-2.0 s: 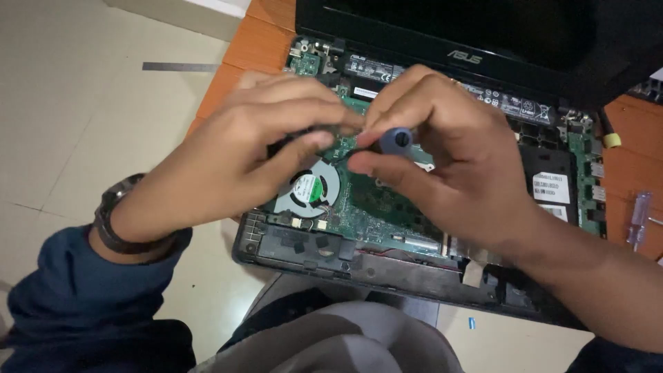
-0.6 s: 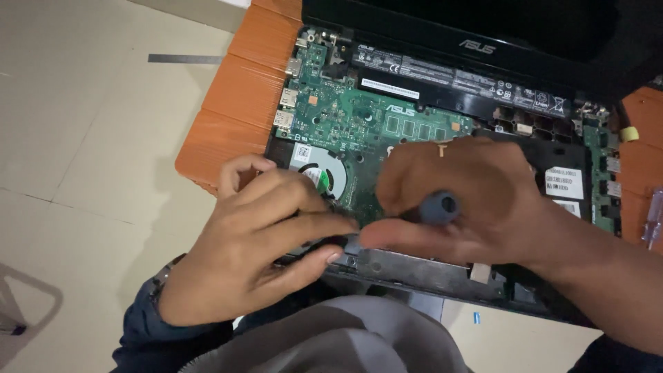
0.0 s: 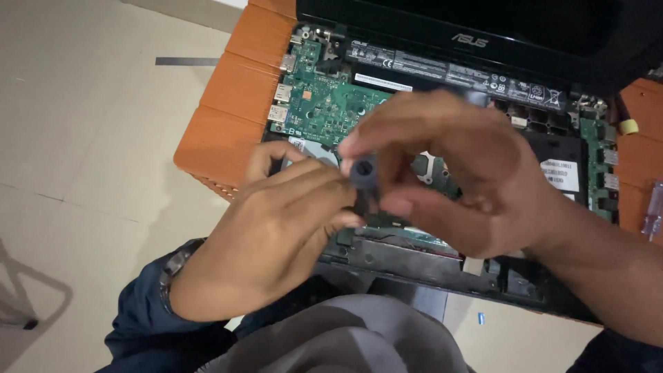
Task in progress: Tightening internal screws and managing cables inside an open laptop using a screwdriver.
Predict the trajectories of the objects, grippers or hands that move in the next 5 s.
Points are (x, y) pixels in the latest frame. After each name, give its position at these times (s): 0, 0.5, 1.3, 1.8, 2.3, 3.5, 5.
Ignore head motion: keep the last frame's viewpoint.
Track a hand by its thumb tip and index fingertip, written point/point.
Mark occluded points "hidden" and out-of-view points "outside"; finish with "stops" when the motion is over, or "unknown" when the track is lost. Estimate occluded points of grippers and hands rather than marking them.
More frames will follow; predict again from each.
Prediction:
black screwdriver with blue cap: (366, 184) (370, 191) (500, 185) (518, 191) (517, 187) (525, 187) (563, 197)
left hand: (362, 215)/(350, 214) (365, 238)/(369, 207) (364, 223)/(358, 223) (366, 225)/(349, 228) (372, 233)/(352, 227) (370, 238)/(355, 222) (479, 236)/(477, 218)
right hand: (382, 191)/(350, 148) (363, 216)/(360, 182) (469, 212)/(442, 180) (509, 209)/(486, 192) (504, 207)/(490, 186) (469, 214)/(491, 186) (509, 227)/(523, 189)

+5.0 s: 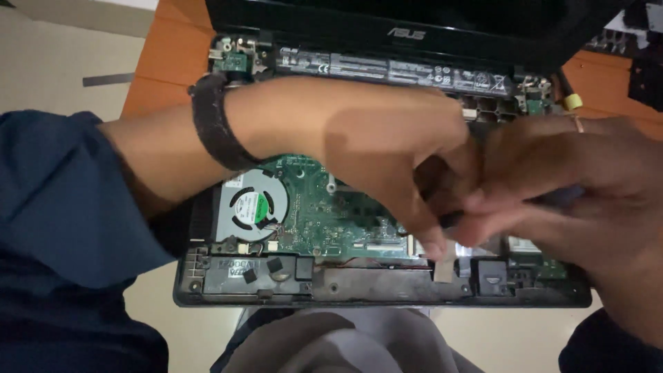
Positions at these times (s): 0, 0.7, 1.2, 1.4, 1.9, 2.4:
black screwdriver with blue cap: (518, 205) (489, 199) (496, 207) (502, 210) (485, 200) (502, 205)
left hand: (439, 260)/(436, 236) (430, 259)/(413, 225) (423, 229)/(435, 252) (425, 249)/(439, 233) (419, 221)/(439, 241) (434, 244)/(436, 241)
right hand: (470, 241)/(477, 201) (473, 223)/(531, 148) (494, 216)/(453, 187) (485, 246)/(483, 199) (502, 236)/(462, 181) (462, 244)/(482, 188)

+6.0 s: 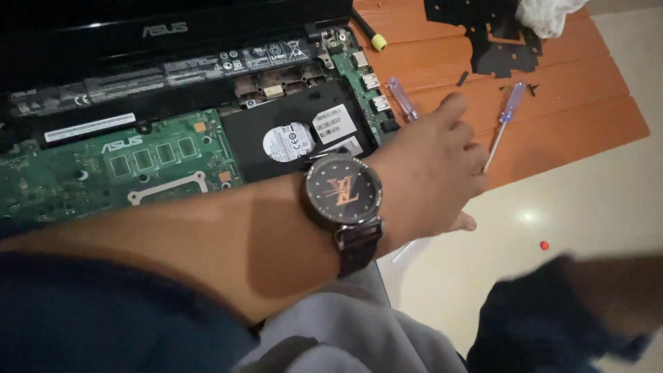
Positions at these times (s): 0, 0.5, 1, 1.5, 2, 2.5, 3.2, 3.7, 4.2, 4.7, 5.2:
black screwdriver with blue cap: hidden hidden hidden (597, 175) (481, 95) (472, 96) (344, 132) (338, 148) (335, 154) (341, 158) (343, 164)
flat metal tweezers: (402, 251) (418, 243) (456, 228) (544, 193) (424, 69) (331, 98) stops
left hand: (474, 229)/(472, 179) (444, 222)/(462, 167) outside outside (274, 164)/(283, 165) (273, 182)/(288, 171) (269, 179)/(282, 177) (269, 170)/(280, 169) (269, 140)/(276, 141) (314, 214)/(285, 169) (284, 195)/(326, 199)

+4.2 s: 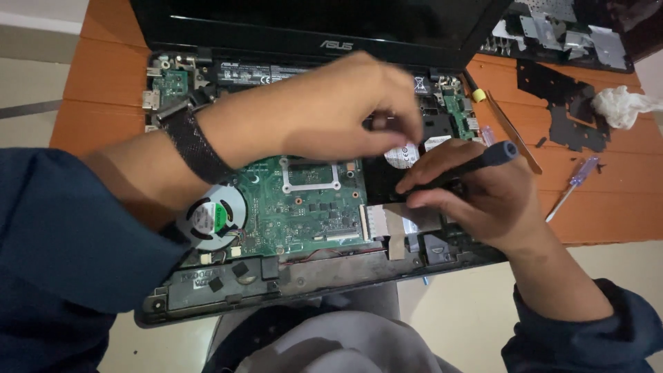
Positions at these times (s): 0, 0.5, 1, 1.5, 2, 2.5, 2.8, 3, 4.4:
black screwdriver with blue cap: (459, 171) (473, 174) (478, 178) (459, 192) (480, 187) (472, 164) (469, 176) (475, 179) (460, 129)
left hand: (404, 148)/(407, 150) (484, 203)/(481, 163) (451, 186)/(473, 199) (446, 204)/(439, 196) (432, 202)/(446, 201) (423, 200)/(407, 195) (413, 194)/(394, 189) (408, 190)/(403, 186) (416, 155)/(447, 167)
right hand: (406, 207)/(420, 177) (397, 202)/(413, 169) (524, 176)/(507, 156) (466, 203)/(534, 189) (548, 201)/(512, 161) (515, 180)/(520, 127) (526, 165)/(528, 150) (521, 179)/(535, 157) (591, 214)/(576, 214)

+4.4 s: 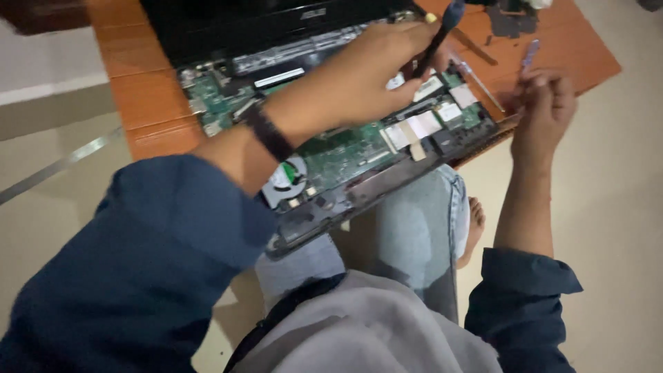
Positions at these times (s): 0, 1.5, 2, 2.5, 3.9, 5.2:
black screwdriver with blue cap: (437, 39) (482, 85) (493, 90) (476, 109) hidden outside
opened ASUS laptop: (326, 98) (326, 98) (320, 109) (326, 96) (341, 61) (336, 87)
left hand: (413, 71)/(438, 68) (412, 86)/(433, 66) outside outside outside (393, 70)/(392, 50)
right hand: (538, 80)/(528, 84) (458, 95)/(442, 84) (499, 103)/(489, 97) (481, 116)/(471, 108) (491, 108)/(480, 90) outside

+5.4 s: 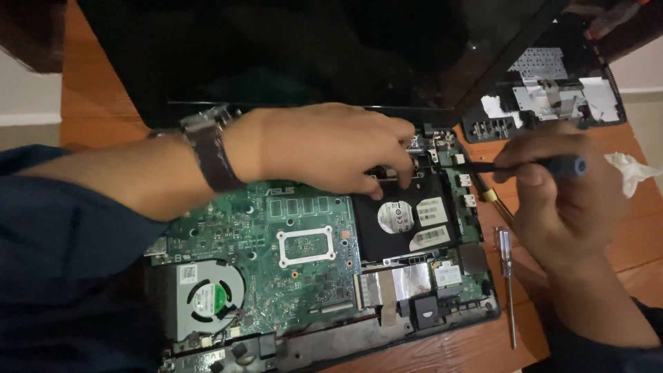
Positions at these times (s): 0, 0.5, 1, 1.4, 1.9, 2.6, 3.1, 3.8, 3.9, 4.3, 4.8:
black screwdriver with blue cap: (518, 168) (497, 162) (539, 152) (557, 134) hidden hidden hidden hidden hidden hidden hidden
black screwdriver with yellow cap: (481, 182) (481, 182) (481, 182) (481, 182) (481, 182) (488, 158) (521, 150) (503, 169) (505, 164) (524, 164) (506, 154)
left hand: (378, 197)/(401, 186) (379, 176)/(390, 173) (388, 172)/(384, 175) (403, 193)/(410, 175) (387, 214)/(413, 181) (399, 198)/(419, 178) (397, 192)/(411, 179) (438, 171)/(434, 166) (438, 168)/(434, 166) (433, 178)/(423, 169) (400, 199)/(404, 163)
right hand: (532, 165)/(514, 161) (504, 147)/(491, 159) (555, 149)/(549, 134) (539, 135)/(551, 115) (518, 169)/(511, 147) (475, 171)/(502, 186) (518, 174)/(542, 186) (496, 172)/(490, 163) (502, 170)/(493, 147) (500, 169)/(492, 155) (487, 164)/(527, 131)

